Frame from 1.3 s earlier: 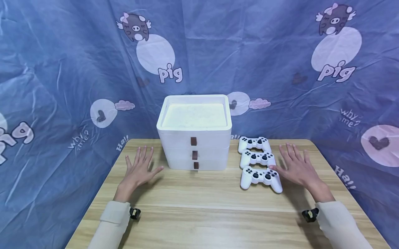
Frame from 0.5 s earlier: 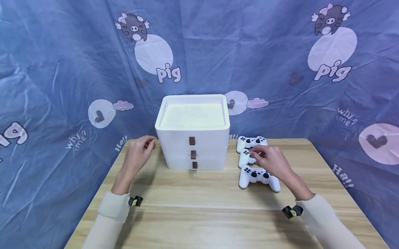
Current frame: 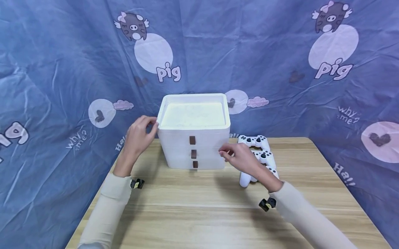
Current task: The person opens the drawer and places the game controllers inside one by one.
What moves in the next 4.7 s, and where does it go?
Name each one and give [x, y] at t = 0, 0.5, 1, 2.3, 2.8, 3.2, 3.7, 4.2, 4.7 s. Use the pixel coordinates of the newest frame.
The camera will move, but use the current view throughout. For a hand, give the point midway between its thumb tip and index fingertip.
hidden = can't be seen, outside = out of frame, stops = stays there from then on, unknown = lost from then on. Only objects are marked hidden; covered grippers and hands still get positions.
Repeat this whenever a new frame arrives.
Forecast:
white drawer with brown pull tab: [193, 139] [193, 139] [193, 139] [192, 139] [192, 142] [192, 147] [191, 155] [190, 163] [190, 171]
left hand: [159, 122] [165, 119] stops
right hand: [224, 154] [201, 148] [197, 147] [192, 143] [192, 146] [191, 152] [190, 162] [190, 170] [190, 180]

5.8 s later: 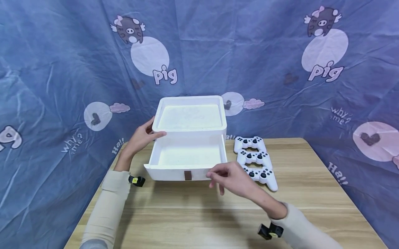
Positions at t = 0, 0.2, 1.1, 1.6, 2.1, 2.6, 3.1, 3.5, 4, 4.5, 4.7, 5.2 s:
white game controller: [257, 176] [257, 176] [257, 176] [257, 175] [257, 175] [257, 175] [258, 170] [259, 161] [257, 150] [253, 139] [250, 134] [239, 128]
right hand: [211, 179] [228, 170] [255, 165] [256, 175] [256, 177] [256, 178] [258, 173] [259, 165] [257, 152] [251, 140] [249, 136] [243, 133]

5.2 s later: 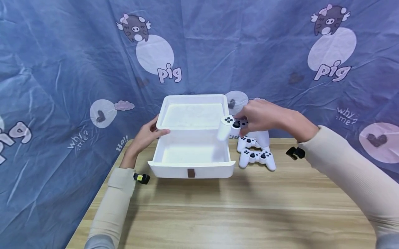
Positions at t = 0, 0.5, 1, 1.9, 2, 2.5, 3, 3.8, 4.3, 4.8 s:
white game controller: [243, 127] [228, 128] [213, 132] [199, 145] stops
right hand: [247, 133] [231, 133] [212, 138] [195, 150] [195, 151] [195, 153] [198, 142] [206, 157] [202, 179] [197, 183]

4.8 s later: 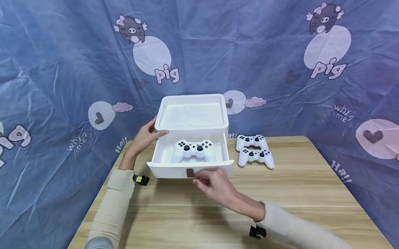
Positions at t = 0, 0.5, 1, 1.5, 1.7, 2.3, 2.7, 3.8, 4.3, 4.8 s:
white drawer with brown pull tab: [190, 172] [190, 171] [190, 171] [191, 161] [191, 154] [192, 141] stops
white drawer with brown pull tab: hidden hidden hidden hidden hidden [193, 154] [193, 154] [193, 154] [192, 161] [193, 171]
right hand: [197, 183] [190, 185] [189, 178] [190, 167] [190, 159] [191, 145] [191, 143] [194, 156] [193, 168] [194, 179]

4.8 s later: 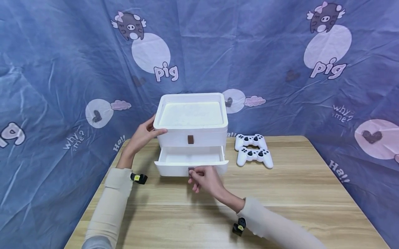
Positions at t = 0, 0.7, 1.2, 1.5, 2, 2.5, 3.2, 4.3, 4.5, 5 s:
white drawer with brown pull tab: [191, 170] [191, 182] stops
right hand: [192, 178] [192, 191] [192, 193] [197, 190] [223, 164] [245, 147] [255, 153] [256, 157] [256, 157] [256, 151]

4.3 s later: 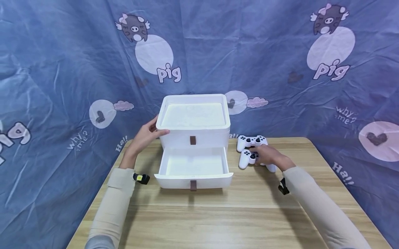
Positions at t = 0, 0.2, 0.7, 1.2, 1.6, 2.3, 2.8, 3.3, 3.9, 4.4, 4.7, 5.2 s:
white game controller: [257, 157] [257, 155] [258, 150] [261, 145] [258, 144] [241, 147] [227, 147] [213, 149] [201, 152] [197, 156] [196, 159] [196, 162]
right hand: [258, 159] [258, 158] [258, 152] [260, 147] [256, 147] [243, 154] [229, 152] [214, 155] [201, 157] [198, 160] [197, 163] [198, 165]

